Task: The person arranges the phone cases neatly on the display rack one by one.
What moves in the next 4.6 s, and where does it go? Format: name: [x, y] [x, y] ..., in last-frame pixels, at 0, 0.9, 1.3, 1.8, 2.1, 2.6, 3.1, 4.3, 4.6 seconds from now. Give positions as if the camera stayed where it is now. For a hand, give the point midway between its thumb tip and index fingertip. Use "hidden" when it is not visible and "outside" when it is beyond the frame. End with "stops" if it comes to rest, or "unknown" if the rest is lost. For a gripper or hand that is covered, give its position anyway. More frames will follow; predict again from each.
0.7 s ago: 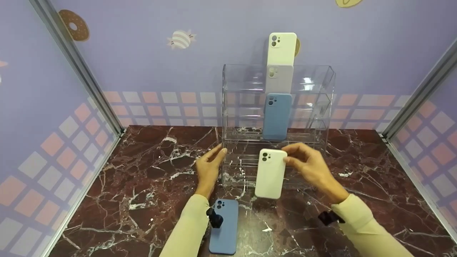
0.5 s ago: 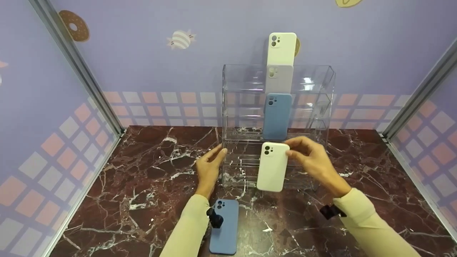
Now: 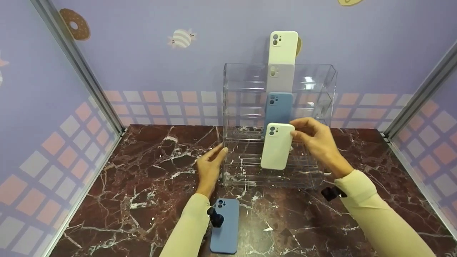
right hand: [289, 127] [287, 119] [285, 121] [285, 122] [288, 121] [287, 129] [272, 149] [238, 194] [234, 199]

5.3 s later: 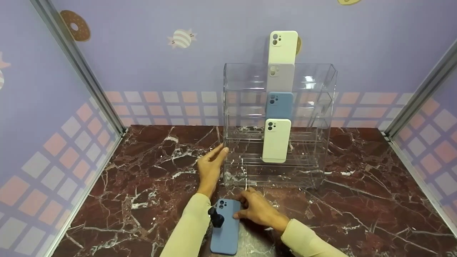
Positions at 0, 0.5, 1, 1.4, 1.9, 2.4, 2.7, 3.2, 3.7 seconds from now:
blue phone case: [226, 226] [226, 227] [236, 216] [247, 203] [261, 177] [271, 165] [273, 161] [274, 164] [273, 165]
right hand: [232, 206] [235, 207] [244, 195] [253, 179] [270, 157] [280, 145] [282, 142] [282, 144] [281, 146]

